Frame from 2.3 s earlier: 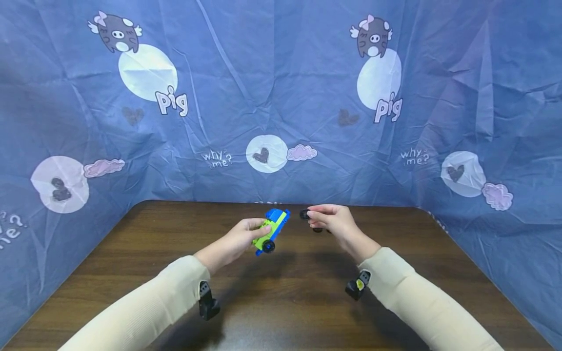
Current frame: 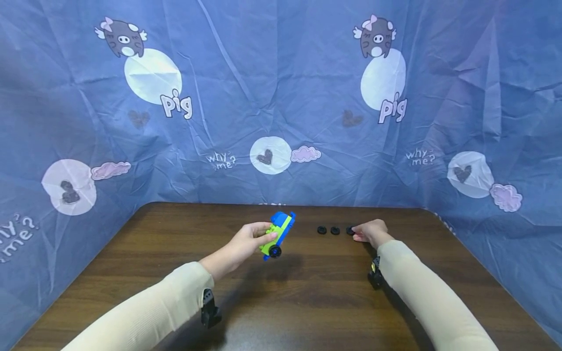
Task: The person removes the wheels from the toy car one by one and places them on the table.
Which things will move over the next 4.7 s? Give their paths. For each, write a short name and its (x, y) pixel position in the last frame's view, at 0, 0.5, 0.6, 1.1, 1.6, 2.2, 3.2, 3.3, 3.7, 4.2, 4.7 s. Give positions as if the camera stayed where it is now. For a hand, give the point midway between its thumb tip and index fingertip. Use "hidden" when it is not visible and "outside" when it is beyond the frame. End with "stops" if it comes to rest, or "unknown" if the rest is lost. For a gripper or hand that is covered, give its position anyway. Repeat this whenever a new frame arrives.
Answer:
black toy wheel: (275, 252) (276, 253) (276, 254) (279, 251) (281, 250) (279, 247) (281, 247) (281, 247) (283, 247) (285, 248) (286, 252)
left hand: (273, 227) (275, 228) (275, 228) (276, 227) (280, 228) (280, 226) (283, 226) (282, 226) (282, 226) (283, 227) (285, 231)
right hand: (350, 227) (350, 227) (351, 227) (351, 227) (346, 227) (326, 228) (301, 239) (298, 240) (289, 245) (281, 254) (283, 255)

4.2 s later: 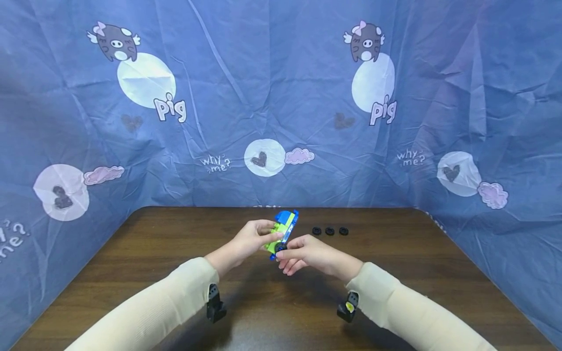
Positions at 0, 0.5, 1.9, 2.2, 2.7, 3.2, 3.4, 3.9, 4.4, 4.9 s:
black toy wheel: (280, 249) (281, 253) (279, 254) (279, 250) (280, 247) (291, 243) (298, 237) (312, 227) (329, 221) (347, 219)
right hand: (276, 254) (278, 256) (275, 258) (275, 254) (280, 244) (292, 240) (299, 235) (312, 225) (328, 219) (344, 217)

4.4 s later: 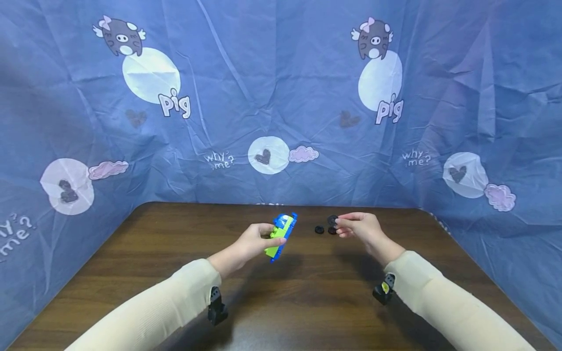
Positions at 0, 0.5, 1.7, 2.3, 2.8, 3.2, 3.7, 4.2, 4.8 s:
black toy wheel: (333, 220) (351, 218) (362, 231) stops
right hand: (332, 218) (347, 217) (359, 229) (361, 229) (362, 229) (361, 225) (350, 223) (333, 222) (312, 218)

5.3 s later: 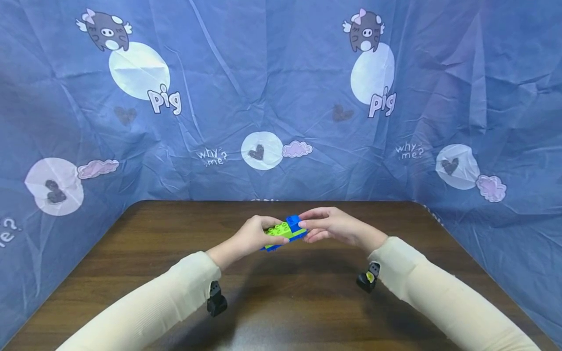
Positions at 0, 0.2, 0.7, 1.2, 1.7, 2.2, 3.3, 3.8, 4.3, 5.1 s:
green and blue toy car: (284, 232) (286, 233) (285, 232) (287, 223) (283, 219) (278, 215) (271, 218) stops
left hand: (285, 230) (286, 232) (284, 230) (272, 221) (267, 217) (262, 213) (258, 214) (255, 217) stops
right hand: (297, 219) (295, 223) (294, 223) (299, 217) (296, 214) (290, 210) (281, 213) (278, 216) stops

